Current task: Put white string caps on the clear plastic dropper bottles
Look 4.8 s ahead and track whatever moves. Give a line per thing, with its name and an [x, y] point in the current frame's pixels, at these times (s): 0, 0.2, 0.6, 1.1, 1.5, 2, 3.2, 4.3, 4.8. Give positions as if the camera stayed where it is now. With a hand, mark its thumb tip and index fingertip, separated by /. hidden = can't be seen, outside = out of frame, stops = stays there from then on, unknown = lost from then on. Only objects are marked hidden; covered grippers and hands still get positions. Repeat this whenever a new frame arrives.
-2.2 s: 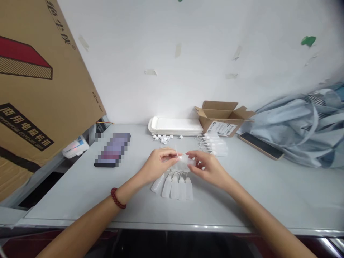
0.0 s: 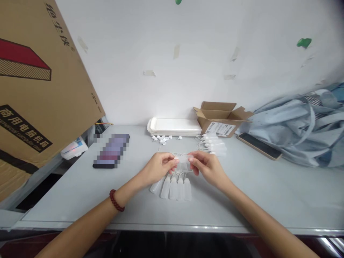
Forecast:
clear plastic dropper bottle: [184, 159] [185, 158] [185, 158] [184, 158] [185, 159] [184, 159] [218, 160] [225, 164] [225, 164]
white string cap: [177, 159] [177, 158] [178, 158] [177, 158] [177, 158] [177, 159] [210, 159] [216, 160] [216, 160]
left hand: [180, 161]/[178, 167] [180, 162]/[179, 162] [178, 157]/[177, 168] [178, 161]/[177, 162] [178, 156]/[177, 168] [178, 159]/[176, 170] [153, 146]/[159, 142] [155, 147]/[160, 146] [155, 147]/[160, 147]
right hand: [189, 158]/[186, 161] [189, 156]/[188, 161] [190, 156]/[187, 158] [189, 156]/[190, 163] [190, 154]/[188, 160] [190, 155]/[190, 163] [223, 160]/[224, 161] [192, 159]/[192, 164] [183, 166]/[182, 168]

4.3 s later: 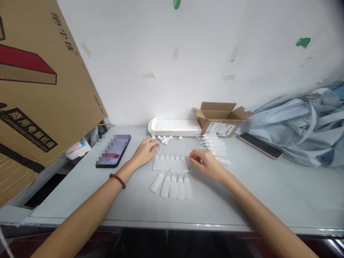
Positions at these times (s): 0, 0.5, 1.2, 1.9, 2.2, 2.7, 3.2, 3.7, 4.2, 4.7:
clear plastic dropper bottle: [184, 163] [183, 162] [179, 155] [182, 159] stops
white string cap: [157, 145] [157, 147] [174, 152] [176, 155] [177, 156] stops
left hand: [155, 147]/[160, 146] [156, 148]/[160, 147] [174, 151]/[176, 149] [178, 156]/[179, 156] [178, 158]/[180, 155] [179, 159]/[177, 159] [179, 160]/[180, 160] [180, 159]/[178, 159] [178, 156]/[177, 166] [179, 158]/[176, 169]
right hand: [192, 159]/[192, 163] [183, 166]/[182, 168] [184, 163]/[180, 162] [186, 161]/[188, 162] [186, 158]/[188, 158] stops

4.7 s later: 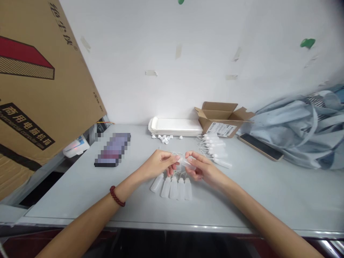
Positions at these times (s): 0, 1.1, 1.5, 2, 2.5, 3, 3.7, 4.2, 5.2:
clear plastic dropper bottle: [186, 163] [187, 165] [186, 163] [184, 157] [185, 158] [185, 157] [183, 160] [186, 160] [217, 138]
white string cap: [179, 158] [179, 161] [178, 159] [175, 157] [176, 157] [177, 157] [176, 159] [177, 160] [209, 138]
left hand: [181, 158]/[177, 169] [181, 160]/[177, 168] [180, 159]/[180, 163] [177, 152]/[175, 164] [178, 161]/[178, 161] [179, 154]/[177, 165] [180, 156]/[176, 169] [180, 160]/[178, 168] [152, 145]/[159, 141]
right hand: [189, 158]/[188, 160] [188, 160]/[188, 161] [188, 158]/[187, 158] [188, 160]/[184, 158] [189, 158]/[188, 164] [191, 155]/[188, 160] [188, 159]/[186, 164] [189, 157]/[189, 164] [221, 140]/[220, 136]

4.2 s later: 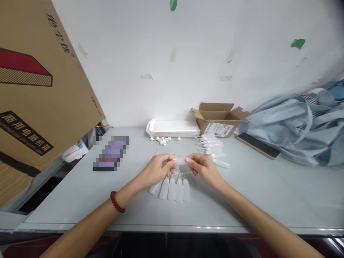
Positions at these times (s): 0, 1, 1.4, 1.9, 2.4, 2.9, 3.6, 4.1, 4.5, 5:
clear plastic dropper bottle: [182, 161] [214, 138] [213, 141] [211, 137] stops
white string cap: [175, 161] [206, 138] [206, 141] [204, 137] hidden hidden hidden hidden hidden hidden
clear plastic dropper bottle: [186, 191] [186, 191] [186, 191] [186, 191] [186, 191] [186, 191] [190, 187] [191, 155] [180, 160] [181, 164]
white string cap: hidden hidden hidden hidden hidden [150, 148] [149, 149] [165, 149] [172, 154] [175, 159]
left hand: [177, 161]/[176, 169] [150, 147]/[157, 143] [148, 146]/[155, 145] [150, 148]/[155, 147] [151, 148]/[155, 148] [153, 148]/[154, 145] [149, 150]/[152, 147] [168, 152]/[167, 148] [173, 157]/[175, 153] [176, 161]/[176, 159]
right hand: [186, 158]/[186, 165] [218, 140]/[217, 136] [218, 142]/[217, 139] [216, 138]/[215, 134] [214, 139]/[210, 136] [204, 204]/[189, 198] [194, 194]/[192, 196] [188, 160]/[191, 161] [185, 166]/[188, 166] [184, 164]/[186, 164]

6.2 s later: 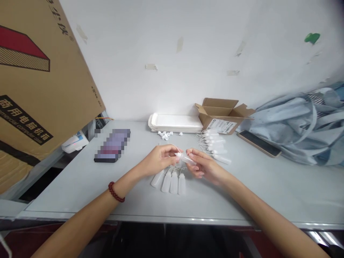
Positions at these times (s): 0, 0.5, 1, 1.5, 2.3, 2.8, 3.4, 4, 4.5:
clear plastic dropper bottle: [187, 159] [187, 160] [183, 156] [185, 153] [185, 154] [185, 155] [185, 154] [186, 154] [195, 147]
white string cap: [179, 155] [179, 156] [176, 153] [177, 153] [177, 154] [177, 154] [178, 155] [179, 155] [188, 146]
left hand: [182, 159]/[184, 155] [181, 158]/[183, 156] [178, 151]/[172, 161] [180, 156]/[177, 156] [181, 155]/[177, 163] [181, 153]/[177, 165] [180, 159]/[179, 160] [181, 158]/[170, 168] [170, 148]/[175, 148]
right hand: [190, 155]/[190, 158] [190, 155]/[190, 158] [187, 157]/[187, 157] [190, 153]/[188, 155] [190, 152]/[188, 155] [189, 156]/[185, 156] [190, 153]/[186, 156] [190, 153]/[190, 163] [200, 143]/[198, 153]

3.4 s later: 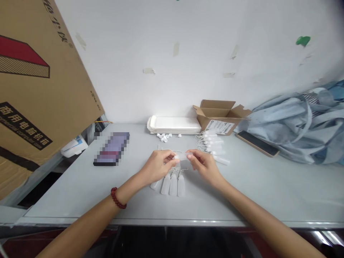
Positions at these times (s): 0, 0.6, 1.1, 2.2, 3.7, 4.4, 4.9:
clear plastic dropper bottle: [183, 156] [184, 156] [193, 149] [215, 133] stops
white string cap: [176, 157] [178, 157] [186, 148] [207, 133] hidden hidden hidden
clear plastic dropper bottle: [181, 186] [181, 186] [181, 186] [181, 186] [181, 187] [189, 171] [181, 163]
white string cap: hidden hidden hidden [165, 140] [164, 144] [169, 152] [175, 154]
left hand: [179, 161]/[178, 162] [179, 160]/[169, 170] [169, 150]/[173, 151] [165, 145]/[165, 139] [162, 142]/[163, 140] [169, 148]/[168, 144] [173, 149]/[171, 147]
right hand: [188, 155]/[184, 158] [188, 155]/[189, 165] [197, 144]/[197, 154] [219, 135]/[219, 132] [183, 180]/[181, 181] [192, 177]/[189, 178] [185, 173]/[183, 175]

